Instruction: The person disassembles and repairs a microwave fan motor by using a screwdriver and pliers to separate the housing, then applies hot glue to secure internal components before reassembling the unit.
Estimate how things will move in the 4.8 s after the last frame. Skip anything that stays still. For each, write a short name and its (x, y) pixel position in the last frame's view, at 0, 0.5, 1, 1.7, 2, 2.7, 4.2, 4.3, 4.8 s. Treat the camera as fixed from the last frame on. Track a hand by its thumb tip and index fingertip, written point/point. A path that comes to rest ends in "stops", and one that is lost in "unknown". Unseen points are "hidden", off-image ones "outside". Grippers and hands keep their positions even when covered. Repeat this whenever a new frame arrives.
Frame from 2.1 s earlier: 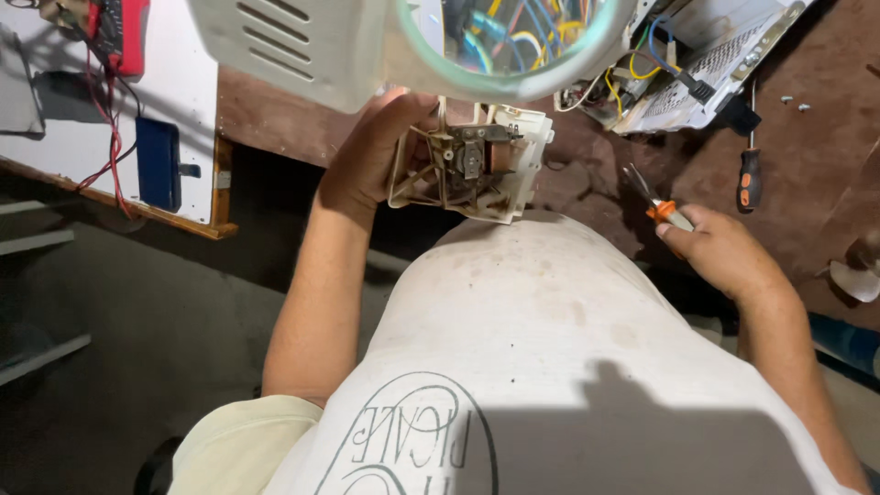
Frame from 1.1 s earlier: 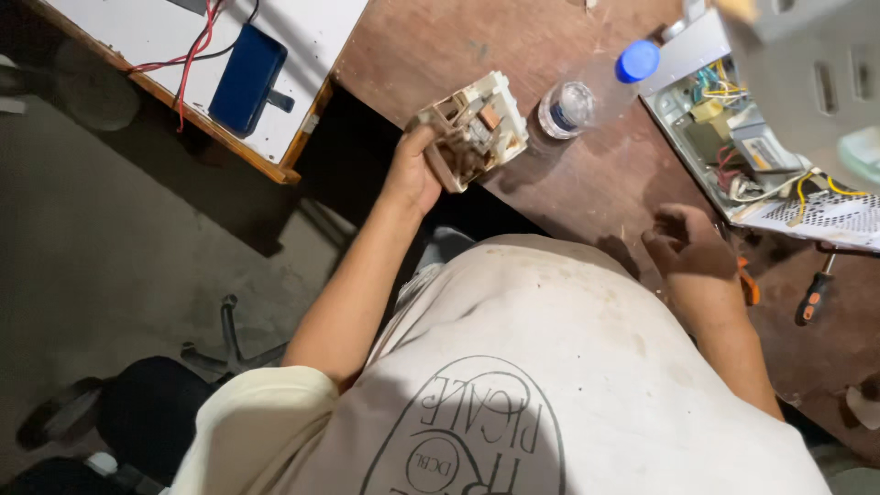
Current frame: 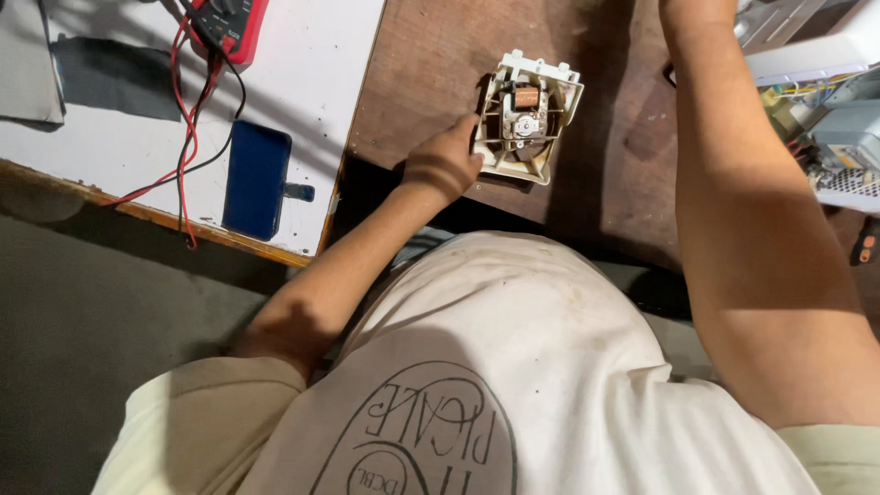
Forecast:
cream plastic fan housing: (527, 118) (558, 127) (560, 134) (561, 145) (561, 145) (567, 129) (573, 137) stops
small metal fan motor with copper coil: (524, 114) (555, 121) (556, 121) (559, 121) (560, 121) (568, 124) (569, 133) stops
blue cordless screwdriver: hidden hidden outside outside (842, 340) (650, 141) (628, 124) stops
left hand: (485, 152)/(480, 117) (514, 164)/(509, 149) (571, 196)/(547, 191) (589, 259)/(572, 243) (541, 214)/(532, 200) (567, 117)/(566, 117) (546, 138)/(568, 107) stops

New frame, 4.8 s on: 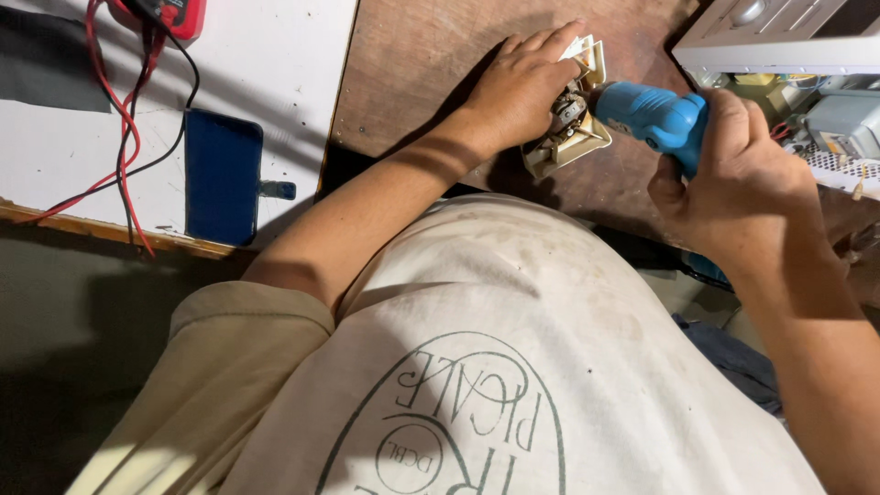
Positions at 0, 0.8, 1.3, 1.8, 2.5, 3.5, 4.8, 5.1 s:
cream plastic fan housing: (569, 113) (570, 112) (569, 112) (570, 118) (563, 119) (563, 114) (565, 105) (558, 94)
small metal fan motor with copper coil: (568, 109) (568, 106) (567, 106) (568, 110) (560, 107) (560, 101) (564, 98) (552, 90)
blue cordless screwdriver: (653, 117) (656, 114) (656, 110) (672, 118) (673, 122) (680, 114) (720, 191) (657, 170)
left hand: (543, 108)/(570, 82) (544, 114)/(569, 79) (544, 109)/(575, 76) (559, 82)/(570, 93) (530, 75)/(584, 56) (528, 77)/(573, 65) (526, 69)/(518, 79) (539, 115)/(540, 100)
right hand: (675, 163)/(709, 95) (663, 150)/(698, 92) (665, 143)/(702, 83) (685, 153)/(706, 99) (692, 150)/(693, 126) (694, 150)/(685, 124) (710, 226)/(736, 164) (662, 205)/(680, 140)

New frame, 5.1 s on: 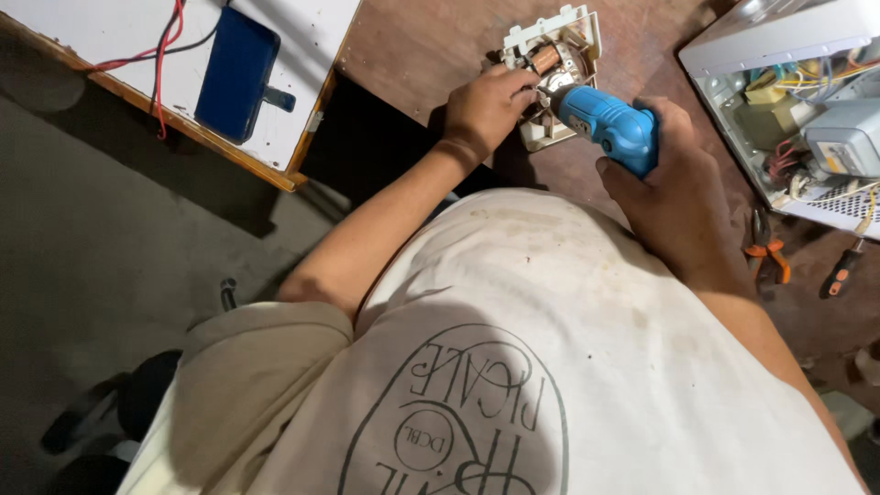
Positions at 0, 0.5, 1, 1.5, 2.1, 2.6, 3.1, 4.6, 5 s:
blue cordless screwdriver: (608, 124) (590, 122) (568, 91) (568, 92) (562, 87) (571, 87) (686, 143) (704, 195) (711, 199)
left hand: (534, 94)/(540, 83) (545, 97)/(539, 92) (540, 103)/(545, 95) (530, 105)/(532, 84) (545, 97)/(553, 94) (550, 101)/(551, 101) (530, 84)/(535, 90) outside (547, 73)/(566, 71)
right hand: (611, 168)/(642, 106) (588, 163)/(627, 114) (570, 130)/(612, 86) (563, 124)/(612, 87) (558, 121)/(605, 83) (574, 126)/(617, 80) (681, 180)/(722, 134) (703, 218)/(706, 221) (707, 222)/(706, 211)

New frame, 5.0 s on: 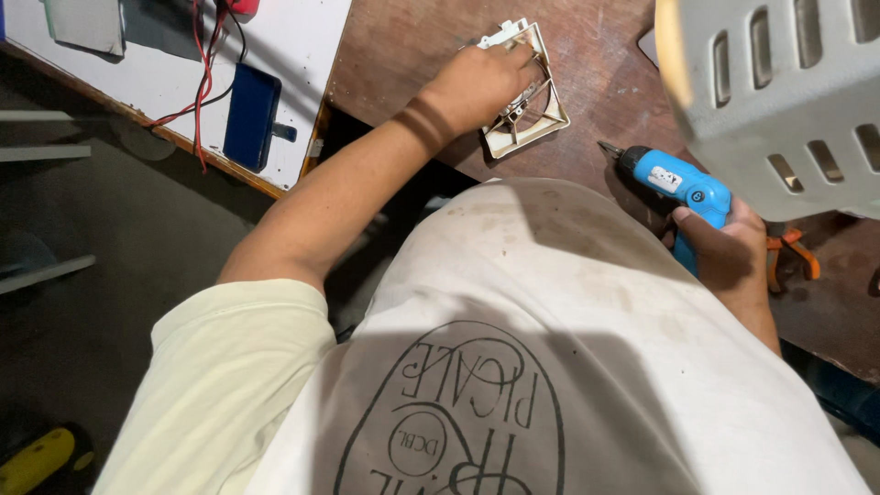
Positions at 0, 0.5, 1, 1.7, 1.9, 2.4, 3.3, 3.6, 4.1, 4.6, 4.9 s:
small metal fan motor with copper coil: (518, 80) (521, 83) (438, 13) (408, 1) outside (414, 48) (454, 62) (456, 56) (431, 69) (393, 8) (409, 6)
blue cordless screwdriver: (681, 187) (686, 189) (677, 189) (633, 175) (618, 155) (544, 71) outside outside outside outside (555, 66)
left hand: (508, 82)/(527, 77) (514, 106)/(530, 64) outside (418, 29)/outside (407, 8)/outside (395, 46)/(442, 27) (447, 99)/(466, 39) (445, 83)/(466, 35) (427, 55)/(428, 72) (416, 39)/outside (422, 41)/outside
right hand: (681, 211)/(685, 200) (679, 212)/(683, 226) (676, 211)/(690, 192) (659, 217)/(695, 196) (646, 207)/(682, 184) (593, 130)/(626, 108) (482, 81)/(487, 78) (488, 77)/(492, 79) (475, 77)/(482, 73) (593, 112)/(599, 115) (608, 187)/(649, 184)

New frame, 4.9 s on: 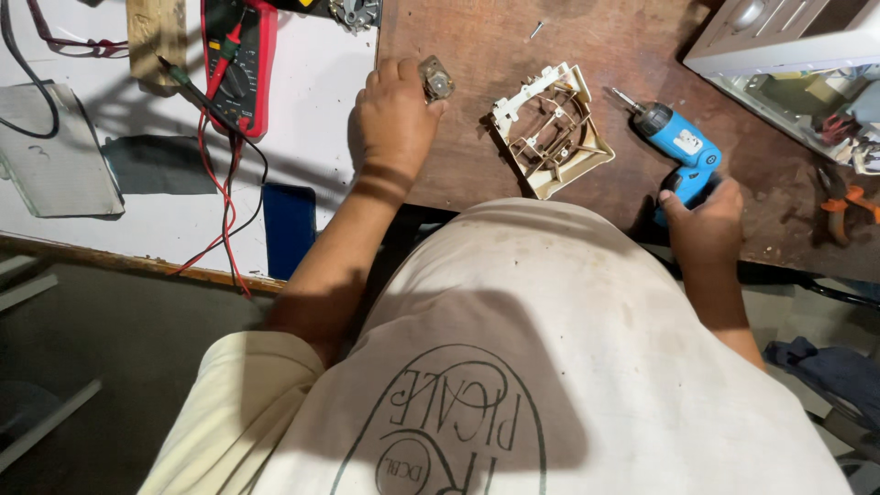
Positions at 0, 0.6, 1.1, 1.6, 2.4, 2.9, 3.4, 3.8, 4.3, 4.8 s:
cream plastic fan housing: (553, 131) (553, 131) (562, 131) (562, 136) (567, 134) (570, 134) (570, 133) (570, 133) (568, 132) (555, 135)
blue cordless screwdriver: (682, 146) (699, 158) (830, 194) (860, 295) (757, 299) (661, 291) (634, 286) (622, 281) (611, 294) (726, 414)
small silver screw: (538, 28) (554, 79) (568, 121) (560, 111) hidden hidden hidden hidden hidden hidden
left hand: (451, 108)/(412, 67) (538, 20)/(528, 33) (561, 116)/(557, 115) (553, 104)/(544, 102) (559, 111)/(557, 103) (559, 102)/(555, 97) (544, 111)/(557, 99) (553, 104)/(561, 96) (558, 101)/(561, 105) (568, 114)/(565, 110)
right hand: (669, 194)/(710, 181) (668, 182)/(687, 174) (710, 182)/(739, 168) (729, 200)/(757, 174) (683, 178)/(733, 150) (670, 171)/(734, 133) (676, 174)/(731, 128) (666, 163)/(722, 111) (664, 174)/(717, 114) (642, 191)/(684, 155)

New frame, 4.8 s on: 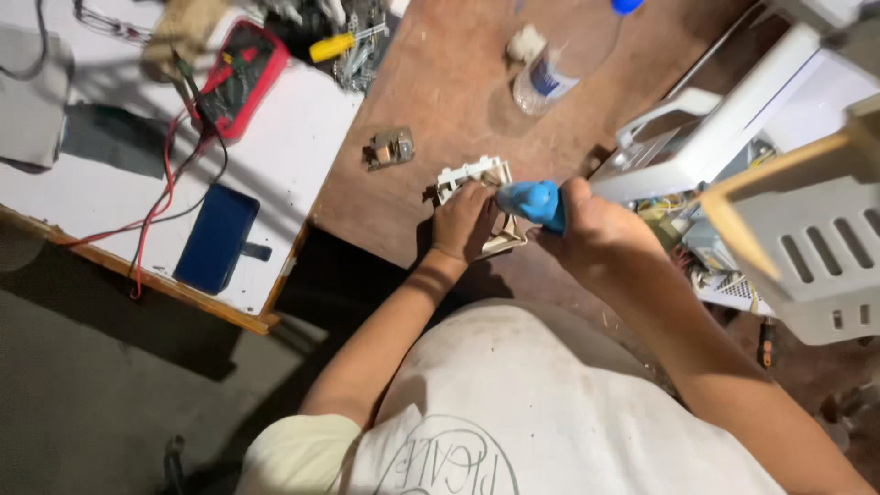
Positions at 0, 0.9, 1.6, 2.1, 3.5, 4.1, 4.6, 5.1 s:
cream plastic fan housing: (484, 203) (484, 195) (488, 201) (484, 201) (538, 234) (538, 234) (532, 231) (529, 228)
blue cordless screwdriver: (531, 201) (523, 188) (529, 182) (523, 183) (574, 311) (616, 294) (652, 294) (659, 299)
left hand: (497, 190)/(495, 188) (496, 191)/(497, 186) (481, 197)/(498, 182) (475, 195)/(488, 194) (469, 158)/(484, 155) (468, 245)/(469, 244) (513, 239)/(507, 237) (513, 235)/(506, 230)
right hand: (538, 230)/(571, 210) (520, 227)/(561, 204) (524, 221)/(560, 199) (521, 218)/(559, 195) (568, 332)/(579, 332) (618, 322)/(630, 314) (658, 320)/(666, 310) (668, 327)/(676, 312)

